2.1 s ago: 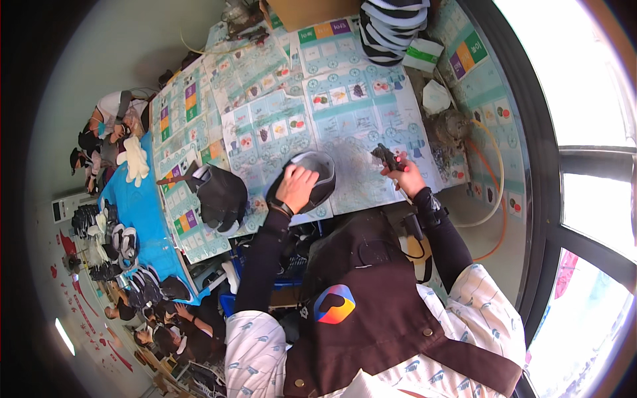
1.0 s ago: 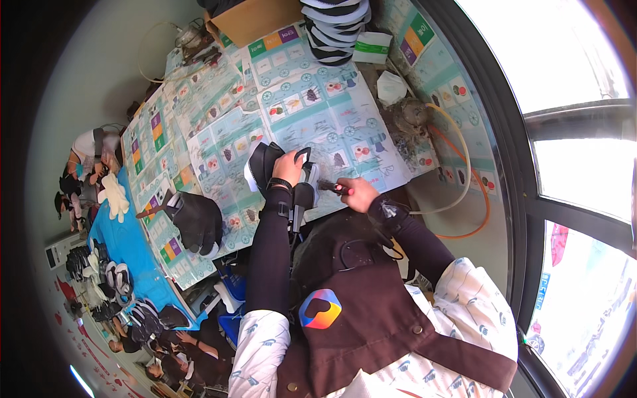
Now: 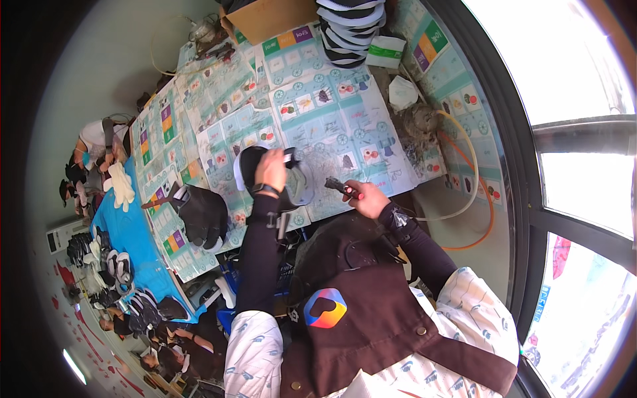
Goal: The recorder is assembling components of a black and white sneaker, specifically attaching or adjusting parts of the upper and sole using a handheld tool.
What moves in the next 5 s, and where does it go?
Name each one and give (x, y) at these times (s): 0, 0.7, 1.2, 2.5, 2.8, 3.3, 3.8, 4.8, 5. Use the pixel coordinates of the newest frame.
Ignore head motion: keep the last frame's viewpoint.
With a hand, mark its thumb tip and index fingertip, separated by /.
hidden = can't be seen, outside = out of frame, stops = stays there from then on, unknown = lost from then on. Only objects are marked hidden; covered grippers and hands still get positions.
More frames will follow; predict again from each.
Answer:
glue spray gun with red knob: (341, 187) (327, 166) (326, 173) (323, 193) (352, 163) (365, 166) (365, 166) (364, 162) (360, 156)
black shoe upper with white lining: (271, 177) (271, 155) (267, 166) (272, 187) (264, 193) (279, 186) (274, 184) (266, 170) (272, 168)
left hand: (281, 156)/(281, 152) (294, 150)/(288, 145) (287, 170)/(280, 163) (294, 209)/(285, 197) (244, 203)/(245, 198) (247, 209)/(249, 197) (240, 209)/(243, 197) (236, 184)/(243, 185) (243, 178)/(249, 180)
right hand: (351, 198)/(348, 191) (334, 172)/(333, 168) (331, 179)/(331, 177) (334, 201)/(330, 194) (357, 175)/(361, 160) (302, 175)/(314, 172) (309, 188)/(294, 165) (375, 169)/(372, 151) (366, 166)/(362, 153)

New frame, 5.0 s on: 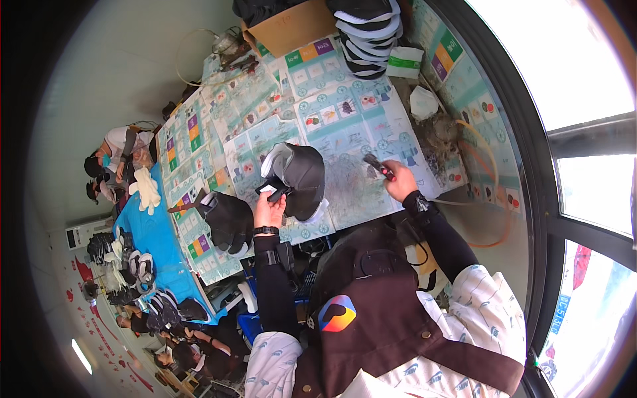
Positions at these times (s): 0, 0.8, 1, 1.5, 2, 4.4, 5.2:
glue spray gun with red knob: (380, 167) (353, 190) (365, 175) (365, 178) (374, 185) hidden hidden
black shoe upper with white lining: (296, 180) (298, 180) (298, 178) (297, 178) (297, 175) (133, 313) hidden
left hand: (267, 190)/(273, 192) (271, 189)/(276, 190) (269, 189)/(274, 190) (263, 186)/(266, 186) (262, 184)/(266, 182) (145, 308)/(137, 306) (327, 284)/(329, 284)
right hand: (386, 177)/(382, 165) (368, 195)/(364, 187) (376, 186)/(372, 179) (379, 187)/(372, 180) (389, 188)/(382, 181) (381, 157)/(374, 148) (331, 231)/(323, 227)

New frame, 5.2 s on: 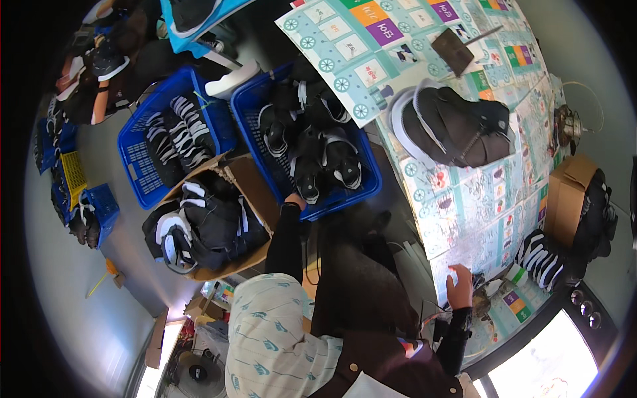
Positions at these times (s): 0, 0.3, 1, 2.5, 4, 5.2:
black shoe upper with white lining: (308, 173) (320, 159) (335, 183) (446, 242) (463, 221) (438, 186)
left hand: (310, 195)/(309, 194) (328, 151)/(328, 137) (341, 168)/(340, 164) (477, 242)/(477, 236) (482, 217)/(485, 216) (468, 184)/(463, 169)
right hand: (452, 278)/(455, 268) (451, 280)/(453, 270) (425, 266)/(432, 247) (487, 256)/(484, 252) (466, 266)/(466, 258) (472, 290)/(474, 283)

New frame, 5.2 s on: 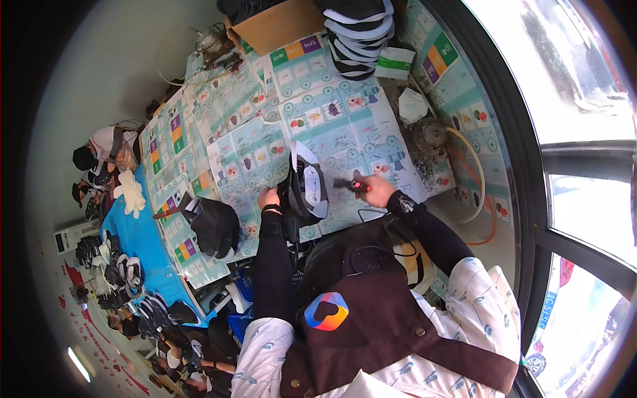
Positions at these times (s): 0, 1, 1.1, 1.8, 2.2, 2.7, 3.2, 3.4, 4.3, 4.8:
glue spray gun with red knob: (349, 185) (341, 189) (340, 192) (348, 183) (356, 177) (359, 177) (373, 175) (362, 172) (365, 186) (339, 197)
black shoe upper with white lining: (303, 187) (306, 185) (306, 185) (303, 185) (307, 183) (309, 183) (297, 168) (282, 178) (293, 182) (295, 185)
left hand: (276, 182)/(269, 183) (278, 179)/(273, 180) (278, 179)/(272, 181) (273, 178)/(279, 182) (280, 172)/(291, 172) (282, 174)/(294, 174) (267, 167)/(269, 161) (269, 169)/(274, 165) (261, 183)/(265, 178) (269, 193)/(269, 190)
right hand: (360, 190)/(356, 184) (354, 194)/(349, 189) (353, 196)/(348, 191) (351, 193)/(346, 184) (365, 189)/(359, 178) (366, 186)/(361, 177) (375, 184)/(374, 180) (367, 182)/(366, 176) (366, 195)/(366, 189) (351, 202)/(347, 195)

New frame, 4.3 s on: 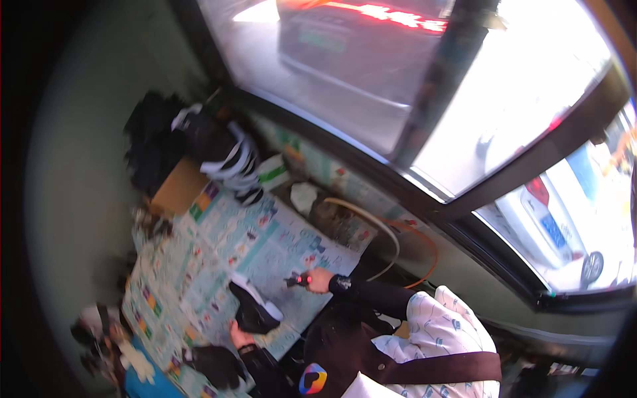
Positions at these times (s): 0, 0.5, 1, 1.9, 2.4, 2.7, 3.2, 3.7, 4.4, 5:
glue spray gun with red knob: (299, 281) (287, 298) (284, 301) (285, 300) (310, 283) (325, 273) (285, 306) (277, 311) (286, 312) (283, 313)
black shoe upper with white lining: (254, 306) (256, 308) (259, 314) (263, 317) (276, 298) (288, 274) (268, 328) (268, 328) (269, 327) (274, 332)
left hand: (229, 319)/(231, 313) (240, 324)/(240, 322) (243, 328)/(242, 325) (248, 333)/(245, 329) (254, 301)/(246, 294) (256, 281)/(252, 283) (241, 323)/(243, 328) (241, 324)/(243, 329) (241, 323)/(242, 329) (247, 329)/(248, 333)
right hand: (307, 286)/(305, 282) (296, 298)/(291, 295) (289, 298)/(289, 297) (290, 299)/(289, 297) (312, 289)/(308, 284) (317, 277)/(315, 275) (293, 305)/(289, 303) (283, 308)/(282, 307) (290, 309)/(288, 306) (289, 311)/(287, 309)

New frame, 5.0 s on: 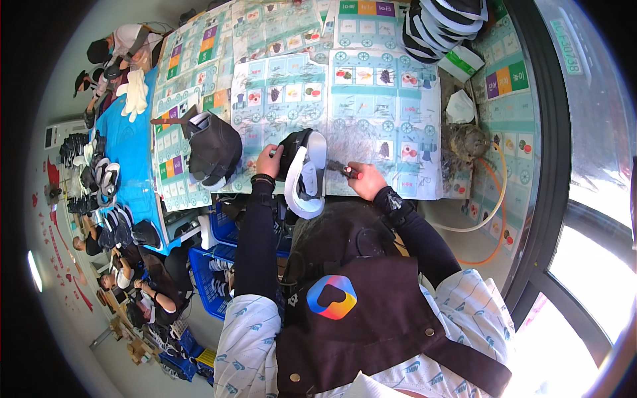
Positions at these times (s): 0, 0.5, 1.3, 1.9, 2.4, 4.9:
glue spray gun with red knob: (342, 169) (335, 177) (343, 173) (341, 184) (351, 156) (406, 159)
black shoe upper with white lining: (303, 170) (301, 174) (302, 175) (302, 178) (294, 160) hidden
left hand: (282, 144)/(277, 149) (281, 149)/(277, 152) (281, 149)/(277, 153) (281, 152)/(278, 155) (285, 132)/(278, 128) (409, 153)/(402, 155)
right hand: (351, 174)/(349, 170) (348, 179)/(343, 172) (351, 178)/(348, 174) (353, 193)/(349, 189) (358, 169)/(356, 167) (407, 173)/(407, 166)

